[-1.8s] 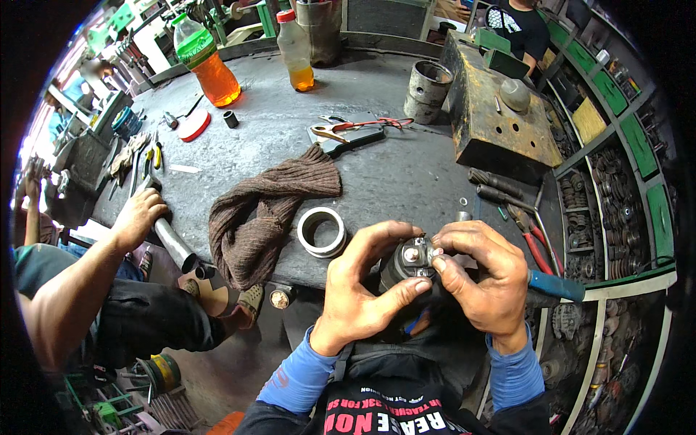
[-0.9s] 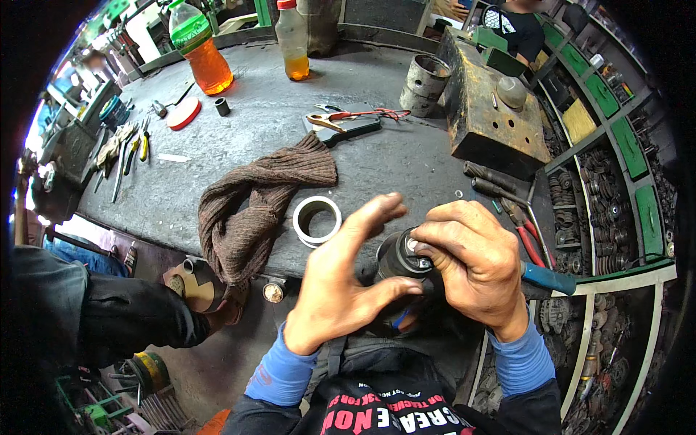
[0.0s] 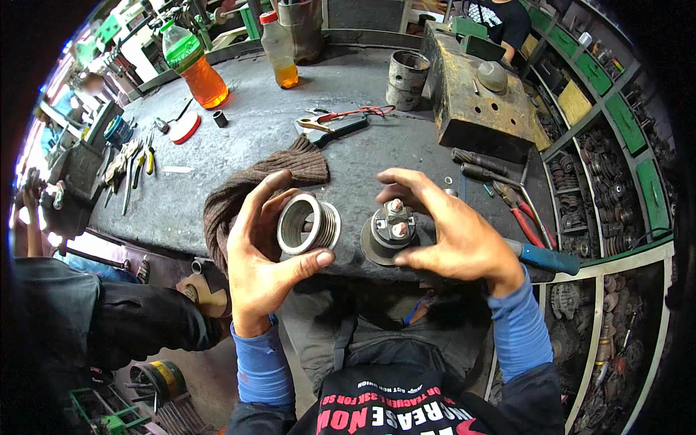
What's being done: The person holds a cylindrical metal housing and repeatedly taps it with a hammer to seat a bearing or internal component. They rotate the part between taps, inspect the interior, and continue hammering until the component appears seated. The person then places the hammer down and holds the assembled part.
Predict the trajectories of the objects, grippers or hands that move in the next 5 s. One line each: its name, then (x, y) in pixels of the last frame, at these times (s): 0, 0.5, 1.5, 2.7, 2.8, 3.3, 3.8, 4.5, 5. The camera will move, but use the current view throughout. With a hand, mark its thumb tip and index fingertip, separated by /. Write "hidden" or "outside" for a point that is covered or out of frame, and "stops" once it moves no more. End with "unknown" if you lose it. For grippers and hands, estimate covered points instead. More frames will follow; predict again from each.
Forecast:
silver cylindrical metal sleeve: (308, 225) (364, 206) (395, 224) (388, 223) (387, 220) (353, 199) (387, 204) (396, 225) (393, 222)
metal solenoid with copper terminals and round base: (389, 234) (396, 232) (395, 224) (388, 223) (388, 222) (404, 229) (404, 229) (397, 224) (394, 223)
claw hammer with blue handle: (515, 249) (515, 249) (488, 239) (502, 221) (508, 228) (532, 242) (526, 243) (513, 222) (504, 229)
left hand: (337, 255)/(286, 174) (386, 257)/(339, 141) (421, 246)/(407, 202) (415, 243)/(405, 200) (412, 241)/(401, 197) (400, 216)/(367, 167) (421, 236)/(412, 191) (416, 250)/(412, 204) (416, 246)/(413, 202)
right hand: (398, 267)/(390, 188) (406, 264)/(390, 182) (484, 258)/(484, 224) (484, 257)/(501, 213) (467, 259)/(484, 213) (518, 255)/(517, 240) (507, 258)/(506, 242) (473, 258)/(484, 222) (489, 261)/(499, 221)

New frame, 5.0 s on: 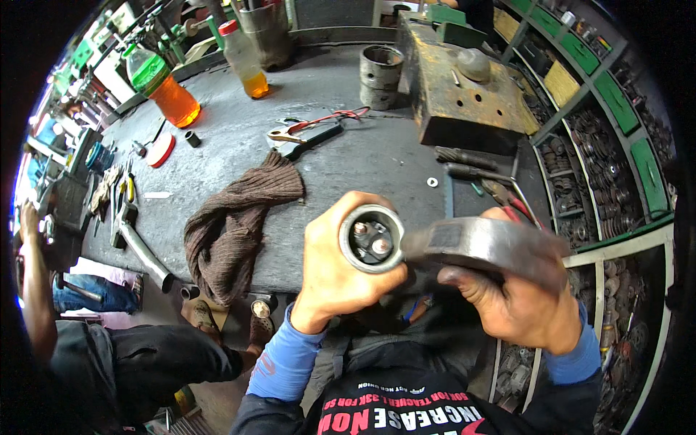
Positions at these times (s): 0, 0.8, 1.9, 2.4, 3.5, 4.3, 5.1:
silver cylindrical metal sleeve: (372, 238) (335, 222) (380, 247) (367, 240) (338, 279) (289, 252) (309, 247)
metal solenoid with copper terminals and round base: (372, 239) (380, 251) (379, 248) (369, 242) (402, 243) (402, 243) (393, 245)
claw hammer with blue handle: (492, 246) (518, 261) (501, 265) (508, 259) (500, 287) (513, 286) (487, 277)
left hand: (399, 261)/(391, 215) (378, 234)/(352, 186) (404, 274)/(398, 222) (402, 266)/(392, 216) (365, 328)/(370, 268) (342, 256)/(296, 216) (406, 267)/(370, 199)
right hand: (474, 283)/(486, 235) (497, 278)/(497, 253) (456, 294)/(469, 250) (463, 299)/(469, 262) (472, 307)/(474, 286) (489, 303)/(491, 285) (476, 280)/(482, 232)

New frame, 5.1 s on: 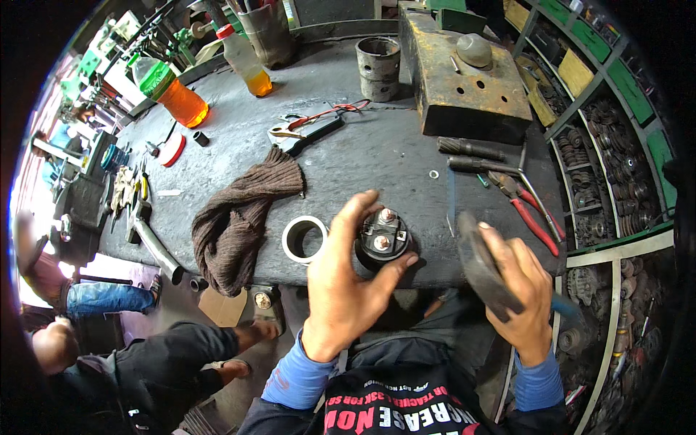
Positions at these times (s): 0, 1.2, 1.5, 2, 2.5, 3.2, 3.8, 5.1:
metal solenoid with copper terminals and round base: (383, 238) (371, 309) (378, 313) (389, 316) (386, 308) (383, 309) (372, 312) (425, 371)
claw hammer with blue handle: (492, 274) (497, 241) stops
left hand: (405, 262)/(366, 192) (386, 346)/(355, 238) (347, 326)/(358, 242) (347, 315)/(358, 241) (331, 291)/(363, 245) (332, 288)/(372, 267) (330, 292)/(364, 247) (395, 401)/(410, 285)
right hand: (480, 277)/(486, 227) (400, 384)/(432, 277) (384, 365)/(436, 282) (393, 360)/(444, 289) (373, 362)/(452, 270) (348, 352)/(417, 264) (412, 332)/(419, 272) (427, 356)/(457, 327)

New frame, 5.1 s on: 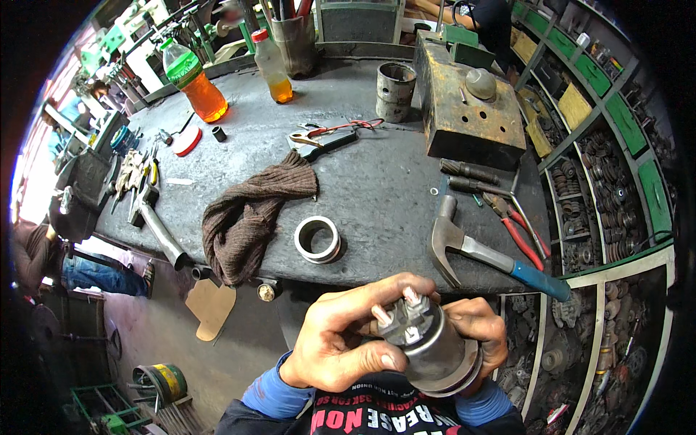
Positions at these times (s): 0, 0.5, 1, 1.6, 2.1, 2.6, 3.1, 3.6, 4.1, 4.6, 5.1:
metal solenoid with copper terminals and round base: (428, 344) (379, 283) (397, 255) (396, 253) (395, 258) (396, 260) (390, 271) (387, 280) (389, 287) (385, 291) (382, 291)
left hand: (403, 370)/(411, 280) (366, 293)/(342, 217) (395, 271)/(360, 214) (401, 280)/(376, 232) (404, 285)/(376, 237) (402, 285)/(376, 238) (385, 290)/(374, 240) (384, 295)/(370, 253) (385, 300)/(371, 261) (382, 308)/(370, 274) (381, 311)/(364, 276)
right hand: (422, 348)/(450, 321) (419, 319)/(442, 260) (388, 276)/(397, 223) (391, 282)/(400, 225) (398, 272)/(406, 232) (393, 279)/(407, 233) (384, 301)/(398, 235) (385, 307)/(395, 245) (387, 316)/(392, 257) (380, 325)/(401, 269) (379, 327)/(397, 273)

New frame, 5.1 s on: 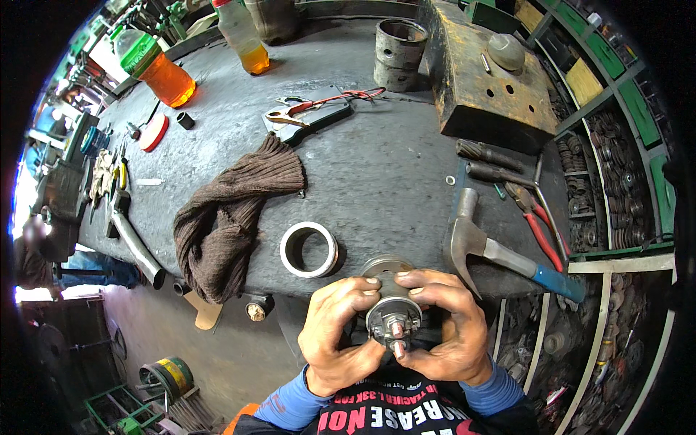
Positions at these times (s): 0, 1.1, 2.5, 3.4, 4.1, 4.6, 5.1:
silver cylindrical metal sleeve: (309, 250) (309, 250) (374, 247) (388, 249) (389, 248) (397, 250) (398, 274)
metal solenoid with copper terminals and round base: (391, 306) (391, 265) (374, 249) (385, 249) (386, 250) (393, 250) (395, 267)
claw hammer with blue handle: (505, 257) (505, 257) (507, 260) (576, 268) (526, 286) (553, 267) (547, 285)
left hand: (390, 327)/(370, 295) (392, 287)/(359, 250) (390, 295)/(375, 164) (417, 268)/(400, 216) (417, 267)/(398, 217) (421, 266)/(404, 220) (426, 282)/(407, 231)
right hand: (389, 350)/(412, 293) (395, 296)/(420, 238) (475, 287)/(501, 235) (540, 302)/(548, 264) (490, 333)/(520, 268) (507, 309)/(520, 263) (522, 309)/(523, 280)

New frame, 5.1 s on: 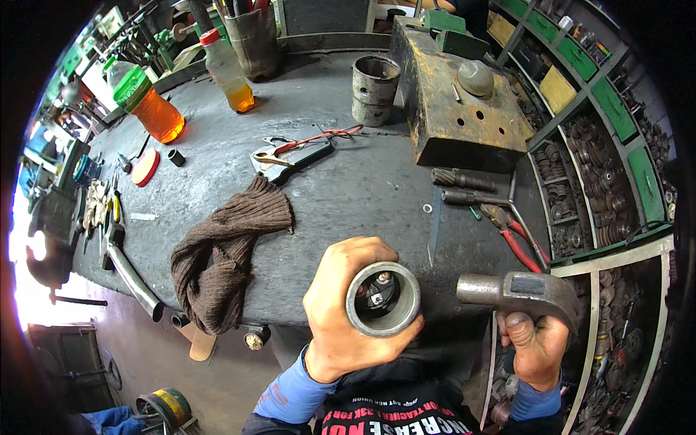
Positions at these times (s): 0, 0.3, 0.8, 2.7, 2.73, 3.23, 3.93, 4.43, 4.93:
silver cylindrical metal sleeve: (383, 299) (370, 289) (369, 278) (348, 288) (350, 287) (368, 274) (385, 272) (380, 281) (366, 278)
metal solenoid with copper terminals and round base: (380, 294) (370, 285) (368, 279) (362, 290) (362, 290) (367, 277) (378, 276) (373, 283) (365, 281)
claw hammer with blue handle: (526, 295) (517, 296) (499, 334) (514, 321) (514, 321) (508, 319) (495, 306) (542, 292) (519, 290)
left hand: (409, 304)/(388, 260) (400, 301)/(378, 248) (397, 300)/(385, 249) (404, 313)/(368, 249) (406, 311)/(368, 246) (396, 291)/(378, 246) (407, 292)/(388, 243) (403, 289)/(382, 247) (397, 282)/(370, 244)
right hand: (502, 320)/(503, 292) (492, 325)/(491, 293) (447, 370)/(464, 324) (485, 344)/(487, 320) (484, 345)/(486, 320) (459, 364)/(476, 307) (468, 343)/(501, 287) (511, 321)/(521, 281) (470, 350)/(487, 278)

